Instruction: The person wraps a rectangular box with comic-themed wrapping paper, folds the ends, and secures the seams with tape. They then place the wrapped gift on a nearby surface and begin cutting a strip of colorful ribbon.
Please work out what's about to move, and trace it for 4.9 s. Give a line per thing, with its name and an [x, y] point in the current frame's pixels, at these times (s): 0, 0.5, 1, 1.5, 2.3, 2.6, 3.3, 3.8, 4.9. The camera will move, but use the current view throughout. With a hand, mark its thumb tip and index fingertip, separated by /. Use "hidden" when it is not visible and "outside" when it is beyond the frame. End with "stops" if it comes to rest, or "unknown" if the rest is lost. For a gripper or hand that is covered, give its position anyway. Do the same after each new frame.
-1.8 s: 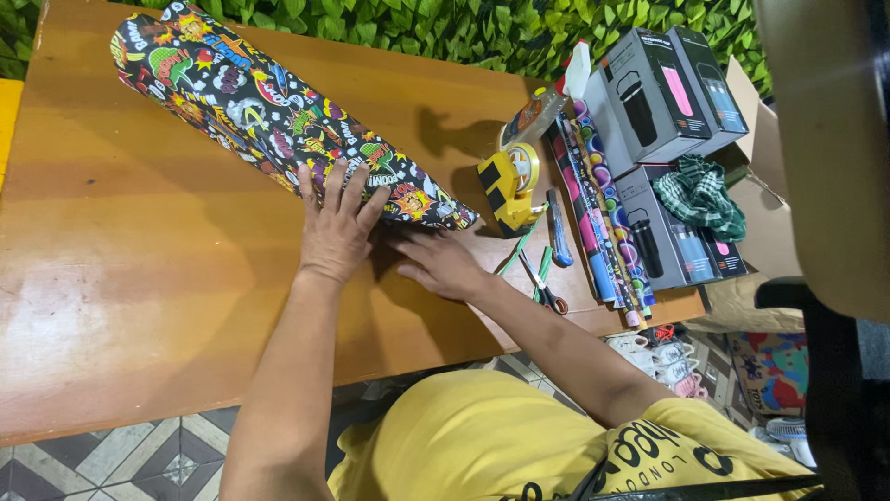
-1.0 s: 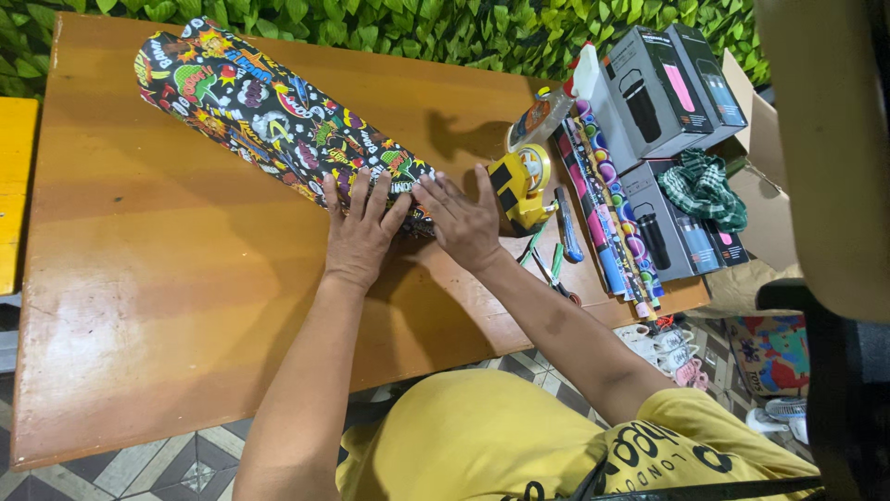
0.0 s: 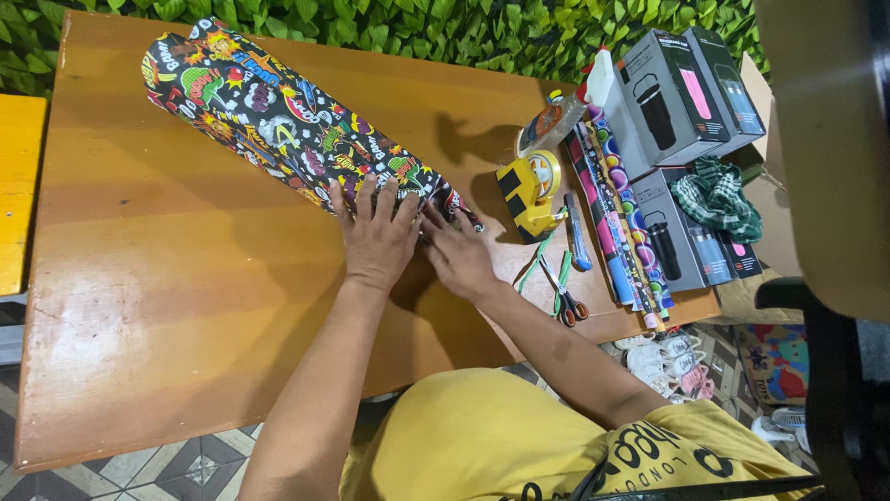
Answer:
box wrapped in comic-print paper: [300, 132] [295, 133] [284, 132] [288, 131] [276, 135] stops
left hand: [417, 217]/[410, 196] [405, 215]/[406, 192] [403, 222]/[401, 197] [403, 211]/[399, 192] [393, 211]/[394, 191] stops
right hand: [425, 249]/[418, 215] [441, 212]/[446, 209] [421, 211]/[431, 192] [413, 222]/[432, 185] [426, 226]/[434, 210] [430, 233]/[444, 218] [455, 251]/[458, 207] [466, 247]/[460, 222] [415, 212]/[428, 204]

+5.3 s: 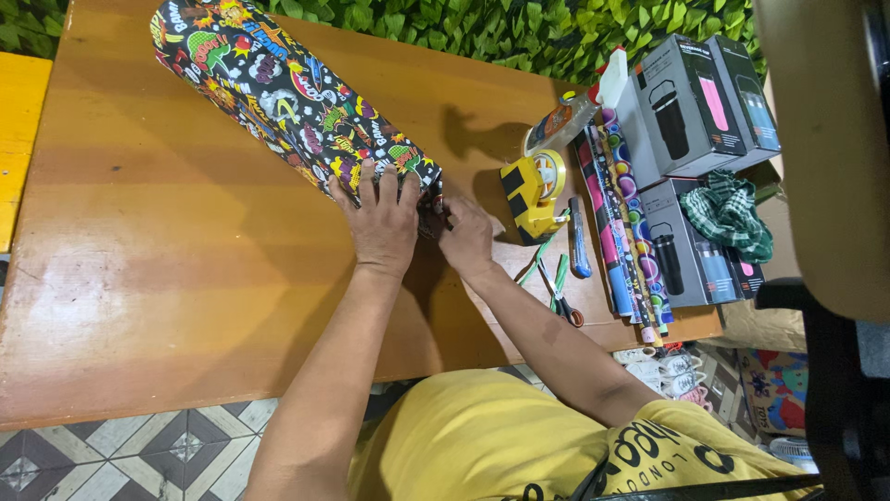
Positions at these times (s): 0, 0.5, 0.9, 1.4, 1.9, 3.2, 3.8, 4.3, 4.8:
box wrapped in comic-print paper: [298, 110] [294, 109] [295, 113] [291, 114] [294, 116] [296, 115] [286, 111] [303, 107] [329, 110]
left hand: [406, 196]/[409, 176] [427, 215]/[408, 183] [406, 201]/[406, 176] [406, 196]/[404, 178] [405, 196]/[407, 177] [408, 198]/[408, 177] [391, 198]/[393, 168] [419, 196]/[420, 178] [415, 213]/[430, 187]
right hand: [438, 218]/[439, 204] [406, 266]/[411, 219] [446, 224]/[439, 203] [433, 244]/[424, 229] [443, 195]/[435, 184] [401, 303]/[405, 262] [428, 247]/[419, 217] [425, 246]/[424, 229] [427, 218]/[432, 177]

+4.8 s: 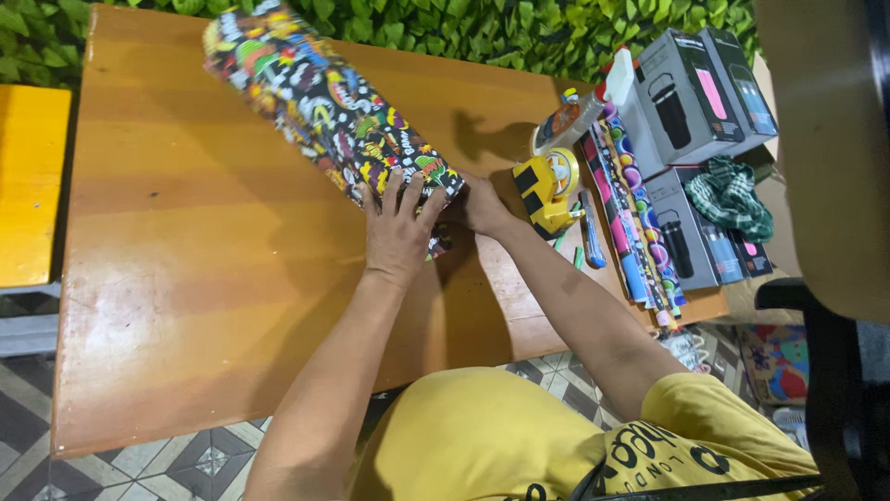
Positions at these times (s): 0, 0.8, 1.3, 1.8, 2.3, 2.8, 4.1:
box wrapped in comic-print paper: [334, 117] [358, 98] [318, 157] [296, 173] [297, 183] [297, 194] [286, 191]
left hand: [426, 214]/[440, 188] [479, 184]/[511, 105] [456, 205]/[472, 173] [446, 199]/[461, 170] [448, 209]/[452, 189] [449, 219]/[473, 194] [441, 253]/[446, 224]
right hand: [437, 217]/[439, 176] [476, 164]/[493, 90] [480, 164]/[479, 107] [455, 202]/[459, 183] [479, 176]/[464, 179] [466, 181]/[468, 185] [464, 189]/[432, 159]

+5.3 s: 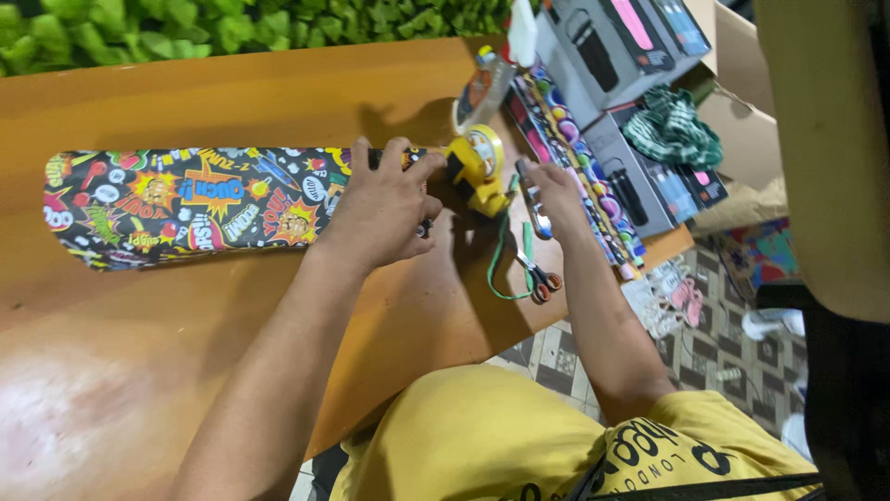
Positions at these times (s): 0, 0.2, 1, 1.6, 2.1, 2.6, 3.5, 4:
box wrapped in comic-print paper: [243, 203] [259, 203] [254, 208] [254, 207] [287, 179] [307, 181] [287, 161] [286, 156]
left hand: [424, 241]/[419, 224] [433, 255]/[436, 228] [428, 262]/[430, 238] [425, 262]/[429, 238] [446, 251]/[440, 231] [460, 276]/[462, 248] [459, 272]/[467, 257] [460, 274]/[465, 259]
right hand: [533, 169]/[528, 178] [515, 173]/[504, 193] [527, 206]/[524, 215] [515, 225]/[511, 230] [514, 234]/[511, 235] [491, 242]/[485, 238] [482, 248]/[481, 231] [480, 244]/[483, 233]

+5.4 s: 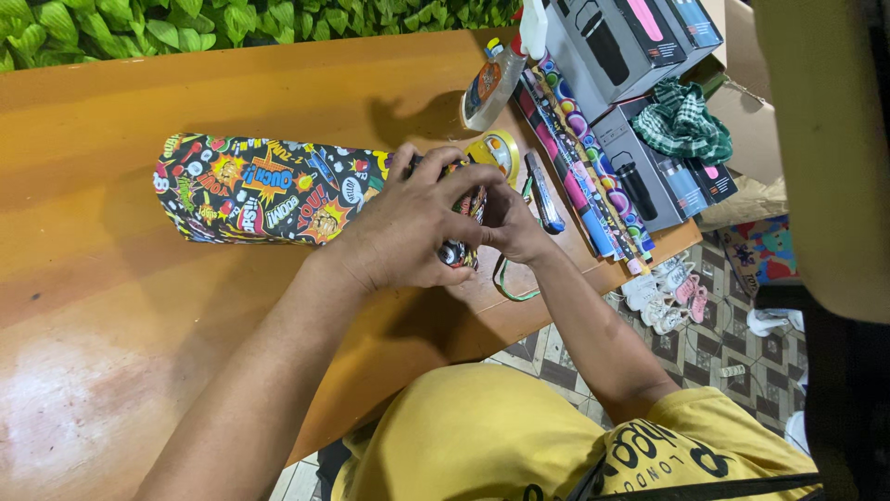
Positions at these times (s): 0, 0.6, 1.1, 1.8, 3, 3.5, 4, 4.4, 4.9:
box wrapped in comic-print paper: [317, 195] [352, 99] stops
left hand: [465, 279]/[483, 244] [415, 220]/[420, 179] [411, 228]/[417, 187] [403, 222]/[414, 180] [409, 220]/[419, 180] stops
right hand: [470, 236]/[464, 177] [417, 215]/[443, 181] [415, 225]/[442, 197] [513, 181]/[508, 194] [525, 209]/[523, 212] [484, 233]/[487, 231] [428, 225]/[428, 218] [427, 220]/[423, 211] [419, 215]/[424, 210]

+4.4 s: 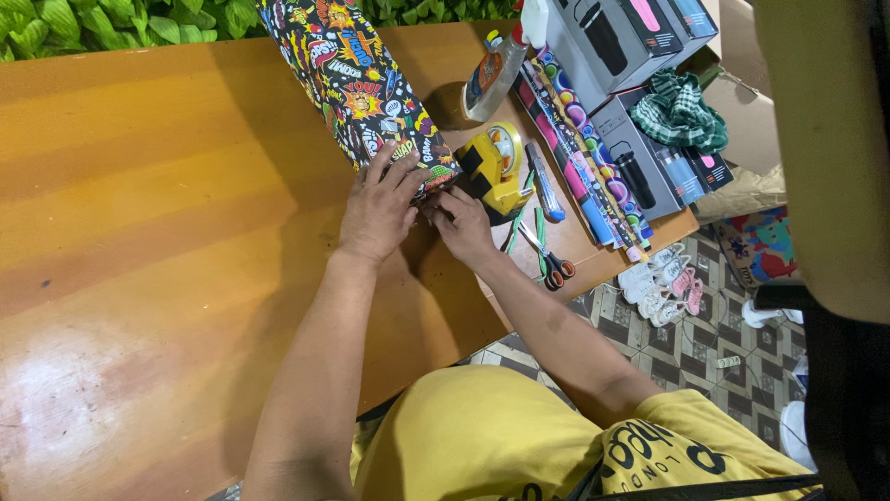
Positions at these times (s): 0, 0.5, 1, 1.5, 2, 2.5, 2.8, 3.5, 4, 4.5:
box wrapped in comic-print paper: [360, 92] [358, 91] [358, 94] [359, 92] [358, 91] [353, 93] [390, 125] [308, 199] [312, 199] [333, 193]
left hand: [413, 212]/[426, 170] [413, 212]/[426, 170] [424, 210]/[426, 173] [418, 211]/[427, 175] [418, 214]/[426, 176] [416, 218]/[424, 177] [416, 208]/[388, 182] [363, 197]/[317, 148] [359, 214]/[318, 162] [307, 194]/[265, 143]
right hand: [431, 213]/[427, 204] [423, 208]/[427, 203] [426, 207]/[432, 204] [427, 209]/[436, 208] [429, 205]/[446, 191] [429, 201]/[436, 184] [422, 253]/[420, 239] [456, 182]/[454, 174] [385, 188]/[389, 140] [360, 164]/[352, 110]

